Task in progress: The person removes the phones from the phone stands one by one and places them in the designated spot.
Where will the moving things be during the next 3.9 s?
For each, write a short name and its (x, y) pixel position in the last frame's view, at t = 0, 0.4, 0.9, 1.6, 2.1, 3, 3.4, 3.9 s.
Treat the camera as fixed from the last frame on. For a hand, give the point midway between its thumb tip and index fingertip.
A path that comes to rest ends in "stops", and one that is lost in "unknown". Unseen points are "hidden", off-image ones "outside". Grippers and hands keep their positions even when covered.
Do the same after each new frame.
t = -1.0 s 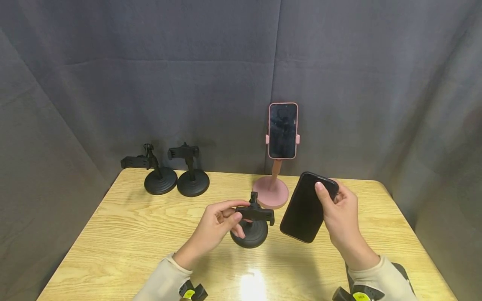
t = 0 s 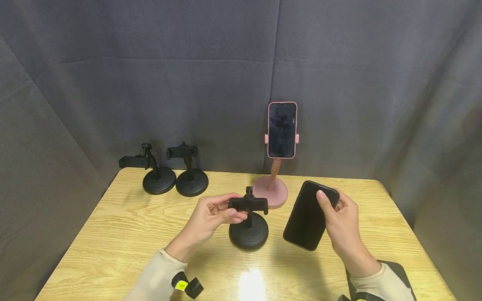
black phone stand: (249, 221) (246, 213) (238, 199) (233, 187) (230, 179) (228, 176) stops
black smartphone: (310, 216) (313, 220) (318, 227) (326, 243) (331, 251) (336, 259) (337, 262) (338, 268)
left hand: (242, 201) (237, 189) (228, 176) (222, 164) (223, 157) (225, 155) (225, 158) (225, 159)
right hand: (314, 190) (315, 195) (317, 201) (322, 213) (328, 217) (331, 225) (330, 227) (330, 233)

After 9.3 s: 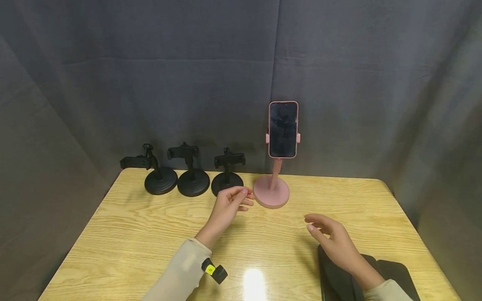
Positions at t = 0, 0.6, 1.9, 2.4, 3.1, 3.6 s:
left hand: (250, 188) (256, 180) (266, 161) (268, 156) (268, 143) (268, 139)
right hand: (302, 217) (298, 203) (293, 179) (294, 167) (295, 145) (295, 141)

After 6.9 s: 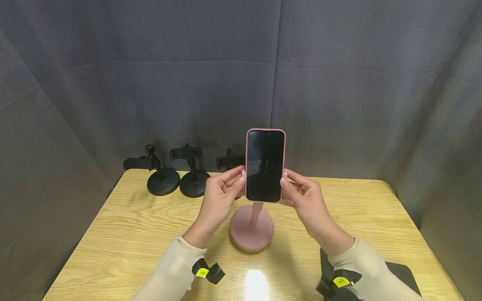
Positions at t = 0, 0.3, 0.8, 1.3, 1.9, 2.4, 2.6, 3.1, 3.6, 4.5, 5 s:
pink phone stand: hidden (252, 223) (249, 232) stops
smartphone in pink case: hidden (261, 173) (255, 184) (252, 184) (251, 183) stops

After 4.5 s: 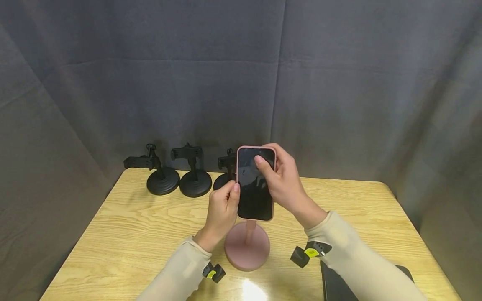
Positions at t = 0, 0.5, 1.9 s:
smartphone in pink case: (256, 183) (255, 180) (257, 157)
right hand: (256, 156) (256, 154) (261, 133)

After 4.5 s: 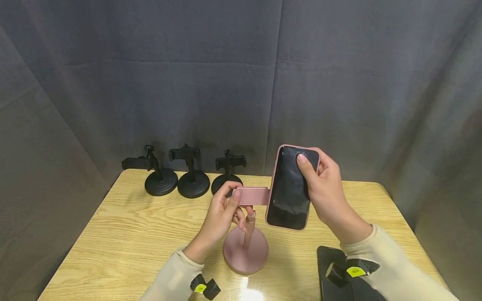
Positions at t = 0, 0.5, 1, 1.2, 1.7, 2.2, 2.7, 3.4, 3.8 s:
pink phone stand: (249, 231) (247, 225) (250, 216) (250, 214) (252, 207) (259, 200) (261, 194) (263, 186) (263, 181)
smartphone in pink case: (292, 187) (299, 198) (303, 209) (304, 213) (307, 220) (310, 226) (311, 231) (311, 236) (311, 240)
left hand: (244, 188) (240, 184) (239, 176) (240, 175) (243, 167) (249, 160) (252, 155) (255, 147) (257, 144)
right hand: (294, 158) (300, 168) (304, 179) (304, 183) (306, 190) (308, 197) (308, 202) (307, 206) (308, 210)

